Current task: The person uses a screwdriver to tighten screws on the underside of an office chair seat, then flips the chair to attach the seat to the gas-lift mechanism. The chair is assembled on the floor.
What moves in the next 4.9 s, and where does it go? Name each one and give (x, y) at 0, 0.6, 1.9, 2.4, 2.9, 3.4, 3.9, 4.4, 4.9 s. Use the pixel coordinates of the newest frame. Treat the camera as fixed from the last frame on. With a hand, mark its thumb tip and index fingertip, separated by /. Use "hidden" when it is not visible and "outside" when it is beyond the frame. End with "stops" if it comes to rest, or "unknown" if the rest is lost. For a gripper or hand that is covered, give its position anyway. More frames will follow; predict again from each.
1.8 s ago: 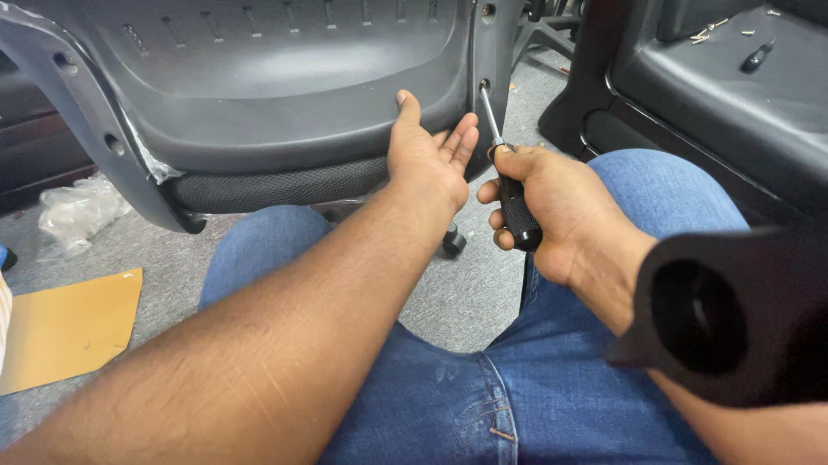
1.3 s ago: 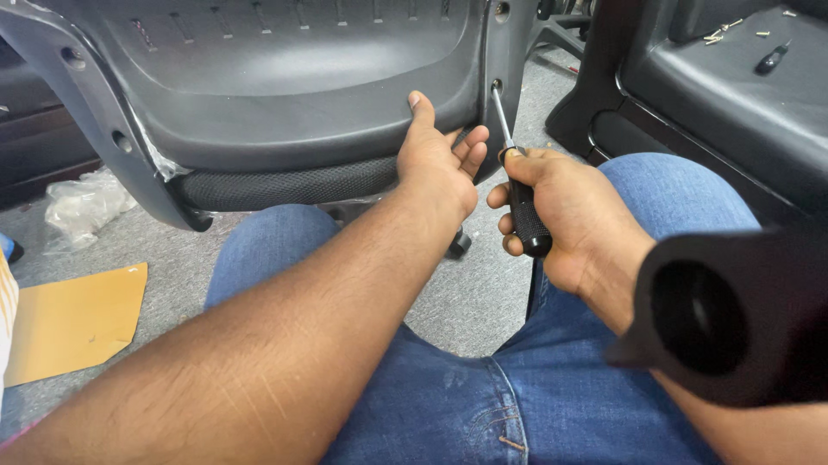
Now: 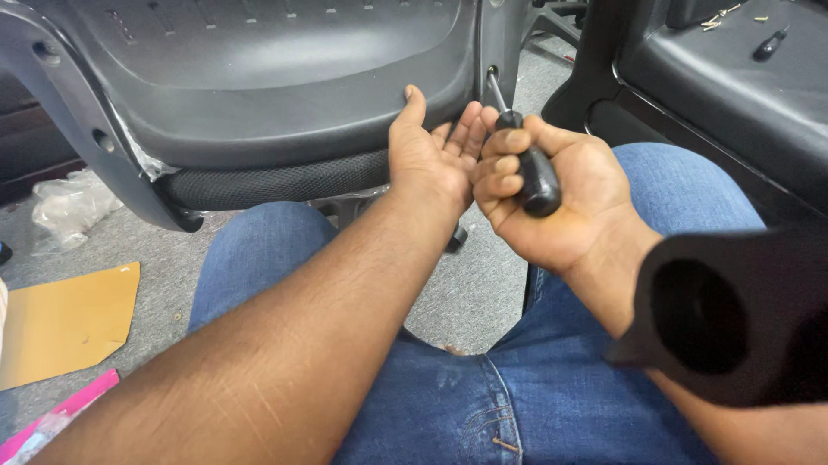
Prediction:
black-handled screwdriver: (520, 145) (530, 157) (527, 145) (508, 172) (514, 178) (512, 177) (511, 175) (513, 174) (518, 172)
black office chair: (285, 101) (306, 98) (301, 103) (300, 103) (303, 110) (303, 108) (300, 110) (303, 106) (297, 108)
left hand: (406, 78)/(454, 124) (414, 88)/(461, 142) (401, 97)/(448, 134) (404, 102)/(448, 141) (406, 101)/(456, 141) (406, 103)/(454, 140) (408, 98)/(452, 135) stops
right hand: (528, 120)/(497, 127) (543, 116)/(503, 112) (553, 95)/(487, 101) (508, 119)/(489, 134) (501, 121)/(491, 147) (497, 117)/(488, 147) (490, 125)/(481, 155) (498, 120)/(487, 153) (493, 131)/(494, 157)

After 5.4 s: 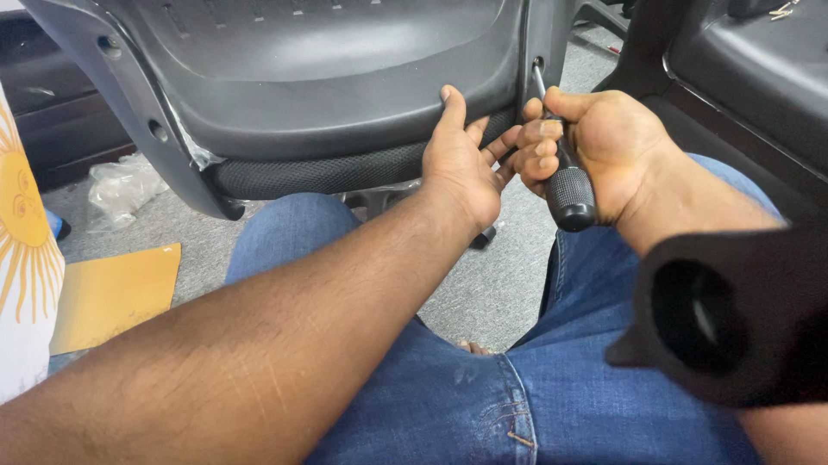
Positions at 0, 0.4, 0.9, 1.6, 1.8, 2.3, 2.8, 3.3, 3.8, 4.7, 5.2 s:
black-handled screwdriver: (559, 155) (553, 153) (556, 154) (568, 154) (550, 151) (565, 149) (586, 159) (578, 152) (587, 138) (589, 110) (560, 127)
black office chair: (334, 93) (332, 91) (334, 92) (329, 92) (327, 93) (329, 84) (349, 88) (344, 88) (342, 83) (332, 84) (301, 94)
left hand: (445, 89)/(486, 124) (443, 87)/(488, 120) (443, 87)/(487, 122) (441, 89)/(480, 123) (440, 88)/(481, 123) (445, 85)/(484, 118) (470, 63)/(489, 116) (453, 65)/(485, 107) (453, 63)/(482, 102) (447, 56)/(500, 102) (422, 59)/(460, 112)
right hand: (548, 89)/(533, 113) (545, 89)/(518, 118) (537, 100)/(514, 117) (533, 114)/(526, 129) (522, 89)/(503, 112) (547, 79)/(507, 131) (591, 137)/(572, 156) (589, 135)/(569, 149) (595, 118)/(565, 129) (585, 88)/(571, 108) (592, 99)/(553, 128)

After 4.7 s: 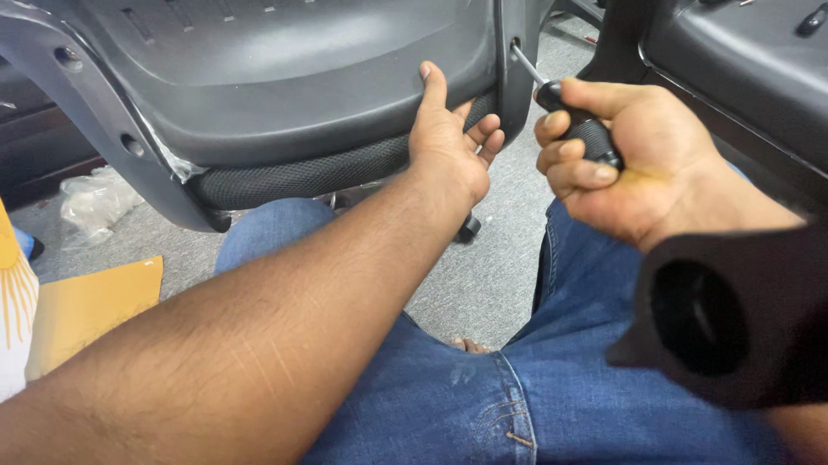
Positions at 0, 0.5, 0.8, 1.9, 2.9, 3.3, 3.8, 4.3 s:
black-handled screwdriver: (565, 110) (538, 127) (559, 118) (534, 61) (525, 136) (529, 115) (540, 87) (537, 88)
black office chair: (308, 90) (277, 101) (306, 99) (278, 101) (299, 95) (294, 91) (289, 97) (283, 95)
left hand: (423, 59)/(480, 102) (398, 62)/(440, 114) (398, 53)/(468, 109) (390, 55)/(445, 108) (387, 69)/(444, 102) (395, 57)/(443, 103) stops
right hand: (561, 87)/(548, 108) (568, 99)/(531, 128) (560, 85)/(531, 106) (531, 93)/(537, 61) (533, 119)/(512, 135) (542, 96)/(510, 115) (527, 100)/(534, 111) (563, 74)/(532, 98)

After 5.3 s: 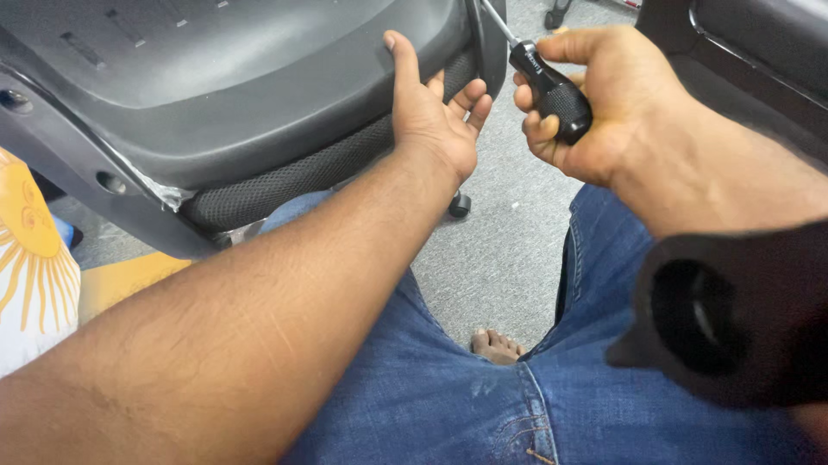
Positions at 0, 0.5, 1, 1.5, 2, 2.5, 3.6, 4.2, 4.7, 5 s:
black-handled screwdriver: (534, 68) (527, 76) (549, 69) (531, 64) (543, 67) (542, 91) (532, 66) (521, 37) (514, 64) (536, 88)
black office chair: (274, 96) (266, 98) (260, 88) (275, 96) (278, 93) (277, 97) (258, 93) (240, 93) (238, 92) (269, 86)
left hand: (388, 36)/(444, 76) (373, 42)/(442, 76) (367, 50)/(423, 89) (375, 46)/(438, 85) (381, 43)/(426, 79) (377, 49)/(428, 84) (371, 27)/(421, 63) (356, 33)/(413, 82) (354, 43)/(409, 89) (382, 51)/(438, 100)
right hand: (541, 37)/(516, 63) (517, 59)/(512, 56) (585, 24)/(540, 59) (538, 43)/(520, 76) (558, 9)/(533, 42) (569, 79)/(561, 109) (552, 40)/(527, 73) (515, 31)/(524, 28) (535, 18)/(510, 58) (543, 60)/(527, 86)

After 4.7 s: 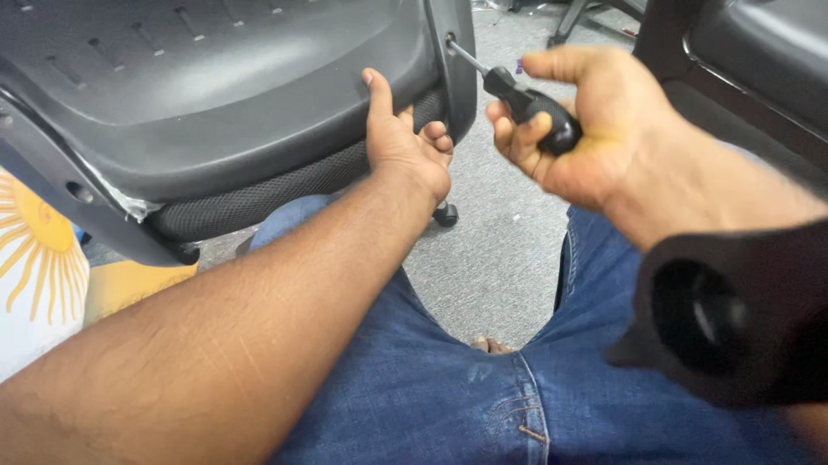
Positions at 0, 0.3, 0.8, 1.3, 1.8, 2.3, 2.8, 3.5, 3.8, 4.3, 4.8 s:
black-handled screwdriver: (512, 94) (532, 117) (521, 100) (527, 140) (540, 118) (540, 131) (530, 89) (516, 90) (516, 87) (495, 80) (495, 64)
black office chair: (252, 110) (283, 106) (273, 112) (296, 102) (297, 107) (286, 115) (285, 105) (276, 117) (272, 121) (271, 114) (268, 111)
left hand: (364, 69)/(414, 111) (390, 77)/(441, 122) (382, 71)/(431, 111) (401, 78)/(451, 113) (403, 65)/(447, 97) (392, 83)/(429, 115) (393, 57)/(433, 91) (380, 92)/(419, 118) (378, 93)/(422, 117) (377, 93)/(422, 120) (373, 88)/(421, 119)
right hand: (531, 55)/(508, 89) (538, 92)/(524, 116) (512, 121)/(514, 77) (529, 108)/(489, 144) (524, 105)/(529, 129) (541, 114)/(518, 132) (516, 116)/(545, 65) (521, 84)/(516, 101) (520, 77)/(517, 96) (509, 65)/(489, 85) (503, 51)/(487, 85)

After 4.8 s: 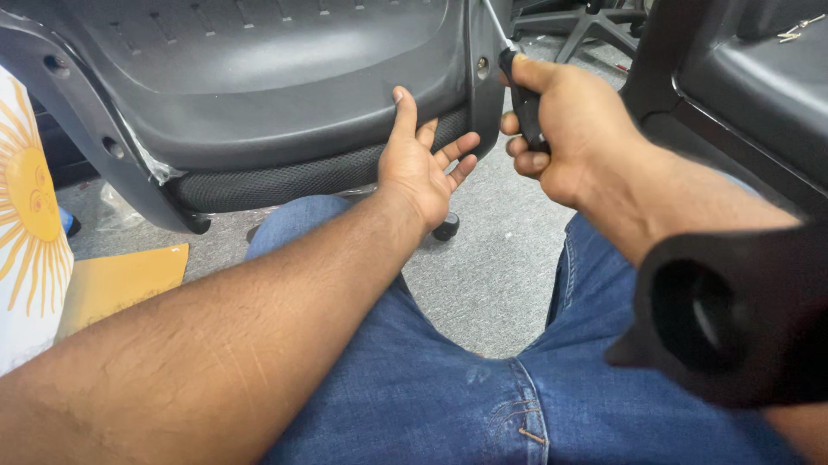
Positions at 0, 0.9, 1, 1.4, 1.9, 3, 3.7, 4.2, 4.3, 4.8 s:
black-handled screwdriver: (515, 75) (512, 53) (510, 54) (511, 39) (502, 7) (511, 75) (561, 144) stops
black office chair: (291, 101) (288, 100) (289, 97) (290, 86) (270, 86) (288, 104) (370, 68) (444, 79) (450, 77) (467, 84)
left hand: (396, 88)/(435, 123) (420, 72)/(447, 103) (421, 72)/(446, 105) (424, 67)/(446, 101) (419, 61)/(447, 98) (419, 69)/(444, 103) (512, 33)/(517, 71) (550, 51)/(564, 87) (554, 68)/(559, 94) (369, 91)/(355, 134)
right hand: (524, 64)/(506, 94) (515, 27)/(496, 56) (514, 27)/(501, 53) (508, 19)/(507, 40) (510, 39)/(520, 37) (487, 87)/(500, 88) (547, 126)/(521, 136) (550, 129)/(533, 133) stops

